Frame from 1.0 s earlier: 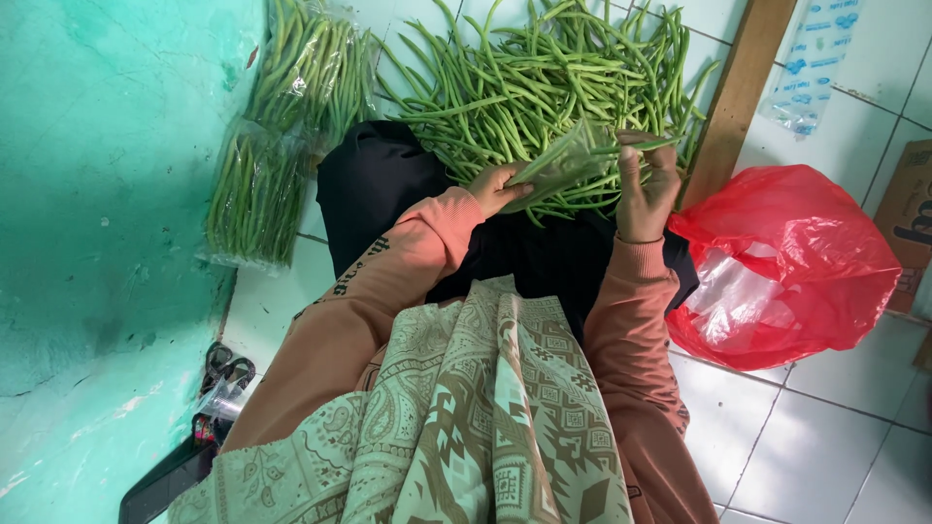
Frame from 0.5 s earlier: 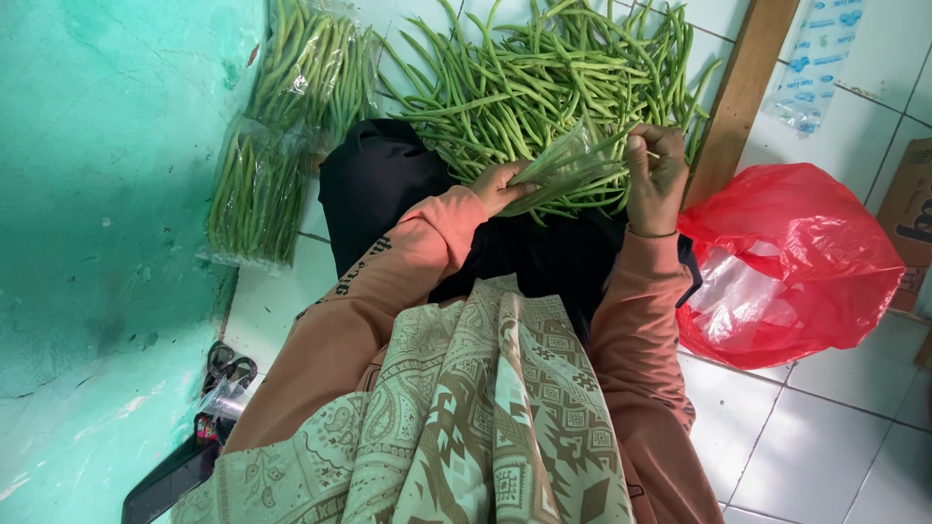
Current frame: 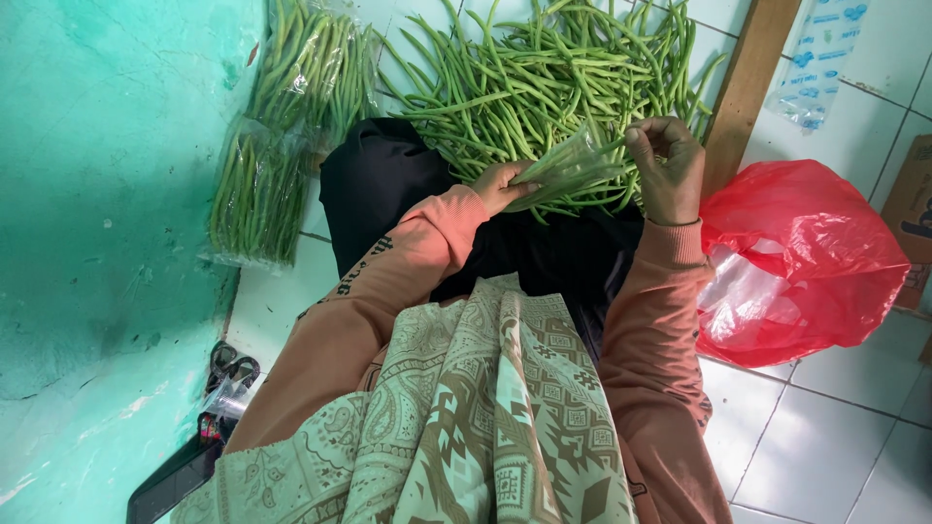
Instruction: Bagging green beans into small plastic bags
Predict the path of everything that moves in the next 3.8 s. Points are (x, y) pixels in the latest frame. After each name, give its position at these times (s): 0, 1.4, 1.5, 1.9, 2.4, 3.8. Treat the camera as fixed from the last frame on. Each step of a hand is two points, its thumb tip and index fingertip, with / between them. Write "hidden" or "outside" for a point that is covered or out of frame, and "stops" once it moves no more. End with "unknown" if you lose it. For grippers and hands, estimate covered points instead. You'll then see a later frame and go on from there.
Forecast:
small clear plastic bag of green beans: (561, 169) (558, 160) (555, 160) (545, 165) (550, 166) (576, 233)
single green bean: (594, 153) (585, 157) (574, 161) hidden hidden hidden
left hand: (540, 182)/(546, 163) (538, 170)/(549, 152) (538, 170)/(548, 149) (537, 172)/(553, 157) (539, 172)/(551, 156) (605, 151)/(598, 161)
right hand: (628, 125)/(634, 125) (625, 132)/(638, 140) (605, 135)/(618, 140) (569, 148)/(581, 141) (594, 145)/(606, 144) (554, 277)/(560, 274)

